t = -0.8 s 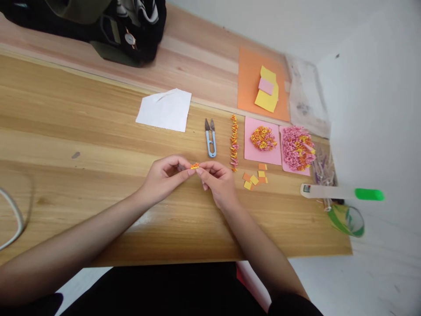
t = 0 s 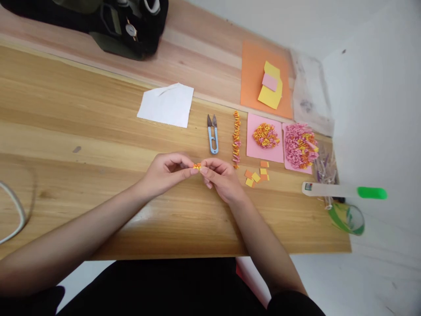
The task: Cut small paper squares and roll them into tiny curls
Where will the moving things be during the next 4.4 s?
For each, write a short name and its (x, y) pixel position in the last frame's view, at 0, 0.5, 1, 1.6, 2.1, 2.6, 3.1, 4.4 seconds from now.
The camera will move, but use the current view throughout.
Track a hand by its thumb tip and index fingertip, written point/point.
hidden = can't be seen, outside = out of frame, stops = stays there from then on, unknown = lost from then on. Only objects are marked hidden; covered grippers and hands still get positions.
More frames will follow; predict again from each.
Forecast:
small orange-yellow paper piece: (197, 166) (197, 175) (197, 166) (196, 167) (197, 167) (197, 165) (198, 170) (197, 173)
right hand: (200, 168)/(200, 170) (199, 175)/(199, 177) (200, 168)/(198, 169) (197, 174)/(200, 170) (197, 173)/(199, 168) (196, 172)/(199, 168) (199, 176)/(198, 173) (196, 179)/(198, 176)

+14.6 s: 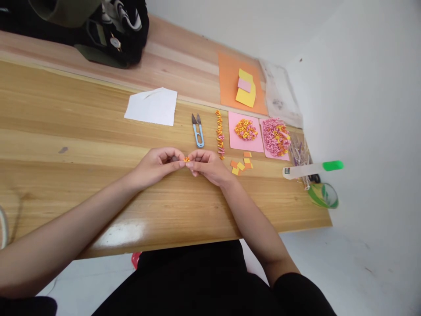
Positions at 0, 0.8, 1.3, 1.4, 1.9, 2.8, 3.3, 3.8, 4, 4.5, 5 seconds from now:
small orange-yellow paper piece: (187, 160) (186, 159) (187, 159) (187, 159) (188, 165) (185, 165) (181, 153) (180, 150) (180, 152) (182, 154) (184, 153)
left hand: (190, 163)/(184, 165) (190, 163)/(184, 164) (191, 163)/(183, 164) (191, 163)/(184, 164) (192, 167)/(183, 167) (191, 168)/(187, 165) (187, 158)/(183, 158) (185, 155)/(179, 154) (185, 156)/(178, 154) (186, 159)/(181, 158) (187, 158)/(182, 158)
right hand: (185, 165)/(188, 164) (186, 162)/(187, 161) (187, 162)/(187, 162) (187, 162)/(187, 162) (188, 168)/(188, 166) (183, 169)/(189, 166) (182, 155)/(187, 161) (184, 152)/(188, 160) (182, 156)/(186, 158) stops

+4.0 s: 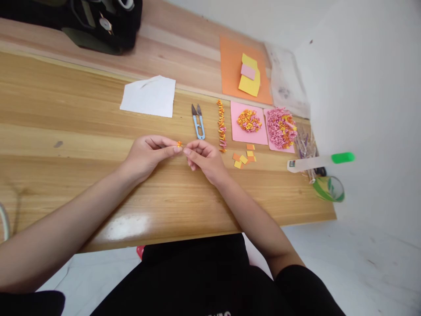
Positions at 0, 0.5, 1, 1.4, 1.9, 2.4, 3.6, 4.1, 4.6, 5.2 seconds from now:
small orange-yellow paper piece: (180, 145) (181, 147) (183, 146) (182, 148) (182, 155) (183, 159) (184, 154) (183, 148) stops
left hand: (185, 150)/(178, 148) (186, 152)/(181, 151) (187, 152)/(182, 151) (186, 152)/(181, 151) (187, 161)/(180, 160) (187, 165)/(181, 164) (190, 160)/(184, 165) (186, 152)/(182, 154) stops
right hand: (181, 149)/(186, 152) (179, 153)/(187, 152) (181, 150)/(187, 152) (180, 152)/(185, 152) (178, 161)/(185, 158) (179, 165)/(188, 161) (181, 159)/(190, 160) (181, 152)/(186, 159) stops

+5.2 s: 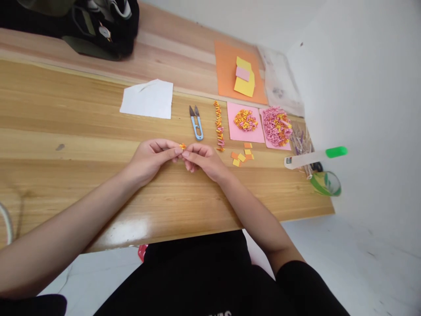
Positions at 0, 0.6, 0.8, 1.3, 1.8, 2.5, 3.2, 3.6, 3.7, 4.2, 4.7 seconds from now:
small orange-yellow paper piece: (183, 147) (184, 147) (184, 147) (185, 146) (184, 155) (184, 158) (182, 154) (183, 156) (183, 156) (183, 153) (183, 151)
left hand: (185, 151)/(181, 152) (185, 149)/(183, 154) (187, 150)/(183, 156) (185, 150)/(183, 152) (187, 164)/(182, 159) (188, 166)/(183, 162) (189, 161)/(183, 160) (188, 164)/(182, 158) (188, 163)/(183, 159) (188, 158)/(183, 154) (188, 157)/(183, 153)
right hand: (179, 152)/(185, 160) (179, 151)/(184, 159) (178, 151)/(185, 161) (180, 151)/(184, 160) (180, 163)/(186, 160) (181, 166)/(187, 161) (181, 160)/(187, 161) (181, 161)/(186, 160) (181, 161)/(186, 160) (180, 159)/(187, 157) (180, 157)/(189, 155)

